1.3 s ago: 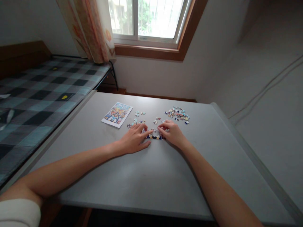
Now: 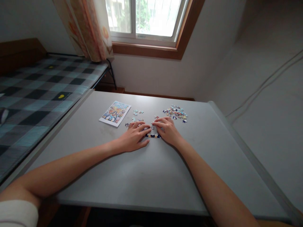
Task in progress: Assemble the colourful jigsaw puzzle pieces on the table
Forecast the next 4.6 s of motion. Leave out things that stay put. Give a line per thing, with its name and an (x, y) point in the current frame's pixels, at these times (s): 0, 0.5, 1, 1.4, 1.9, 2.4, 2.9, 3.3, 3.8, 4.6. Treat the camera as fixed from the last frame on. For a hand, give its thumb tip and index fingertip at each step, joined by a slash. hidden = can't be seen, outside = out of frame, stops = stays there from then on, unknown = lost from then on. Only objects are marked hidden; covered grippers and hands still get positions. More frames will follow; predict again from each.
right hand: (156, 126)/(151, 124) (154, 125)/(151, 125) (154, 124)/(153, 124) (153, 126)/(151, 126) (153, 125)/(152, 125) (153, 127)/(150, 127) (153, 128)/(151, 130) (163, 122)/(157, 121) (162, 125)/(155, 123) (154, 129)/(150, 128)

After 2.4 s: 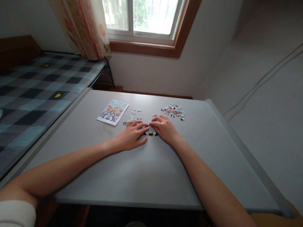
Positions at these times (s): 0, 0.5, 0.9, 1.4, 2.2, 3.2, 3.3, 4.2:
left hand: (147, 138)/(152, 130) (147, 138)/(151, 130) (147, 138)/(151, 130) (146, 138)/(149, 134) (145, 138)/(149, 134) (146, 141)/(150, 139) stops
right hand: (152, 126)/(149, 126) (152, 126)/(149, 128) (161, 121)/(155, 120) (160, 123)/(153, 122) (152, 127)/(149, 126) (155, 123)/(153, 119) (155, 124)/(152, 121) (157, 123)/(153, 122)

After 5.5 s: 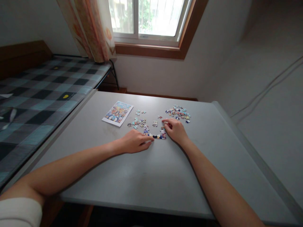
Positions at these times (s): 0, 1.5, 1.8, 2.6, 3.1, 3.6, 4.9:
purple patterned jigsaw piece: (129, 125) (129, 123) (129, 124) (150, 127) (154, 126) stops
left hand: (150, 143)/(154, 141) (130, 127)/(128, 123) (129, 127)/(127, 123) (151, 128)/(151, 129) (151, 127)/(153, 127) (153, 130)/(154, 128) (153, 131)/(156, 130)
right hand: (165, 124)/(161, 123) (165, 124)/(161, 123) (165, 124)/(161, 123) (156, 127)/(153, 125) (157, 126)/(155, 127) (157, 127)/(155, 127) (157, 129)/(154, 130)

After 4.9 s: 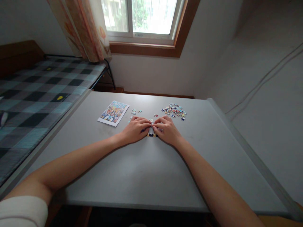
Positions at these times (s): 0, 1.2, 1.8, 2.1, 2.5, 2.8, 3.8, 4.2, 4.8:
left hand: (149, 129)/(153, 129) (150, 129)/(153, 128) (146, 125)/(148, 125) (145, 125)/(147, 127) (146, 126)/(147, 127) (145, 126)/(147, 126) (149, 128)/(151, 127) stops
right hand: (153, 127)/(151, 129) (153, 127)/(152, 128) (163, 120)/(159, 120) (161, 121)/(159, 120) (161, 121)/(158, 120) (161, 121)/(158, 120) (152, 127)/(154, 125) stops

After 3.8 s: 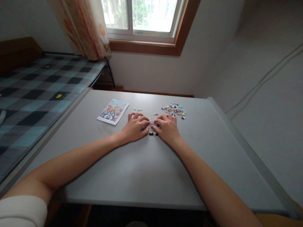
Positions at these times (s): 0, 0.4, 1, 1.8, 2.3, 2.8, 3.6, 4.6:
left hand: (149, 127)/(150, 126) (149, 128)/(151, 125) (149, 128)/(152, 126) (147, 121)/(148, 114) (149, 122)/(147, 122) stops
right hand: (151, 126)/(154, 124) (151, 124)/(154, 124) (151, 124)/(154, 124) (152, 122)/(151, 121) (151, 123)/(150, 122) (150, 123)/(150, 124) (153, 121)/(152, 115) (150, 123)/(151, 121)

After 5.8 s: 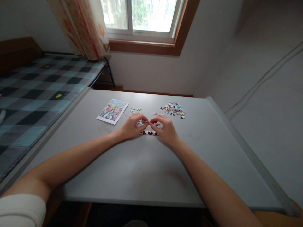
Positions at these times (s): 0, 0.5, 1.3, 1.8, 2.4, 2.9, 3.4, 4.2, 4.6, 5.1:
pale multicoloured jigsaw piece: (146, 122) (150, 125) (151, 123) stops
pale multicoloured jigsaw piece: (144, 121) (147, 125) (151, 120) stops
left hand: (148, 124)/(147, 123) (146, 121)/(147, 121) (148, 126)/(150, 123) (150, 131)/(152, 130) (146, 125)/(149, 124) (145, 126)/(150, 124) (144, 123)/(149, 123) (139, 136)/(145, 134) (139, 136)/(146, 135) (126, 114)/(127, 106)
right hand: (150, 123)/(150, 125) (155, 121)/(153, 121) (157, 121)/(151, 120) (155, 125)/(151, 129) (164, 120)/(158, 121) stops

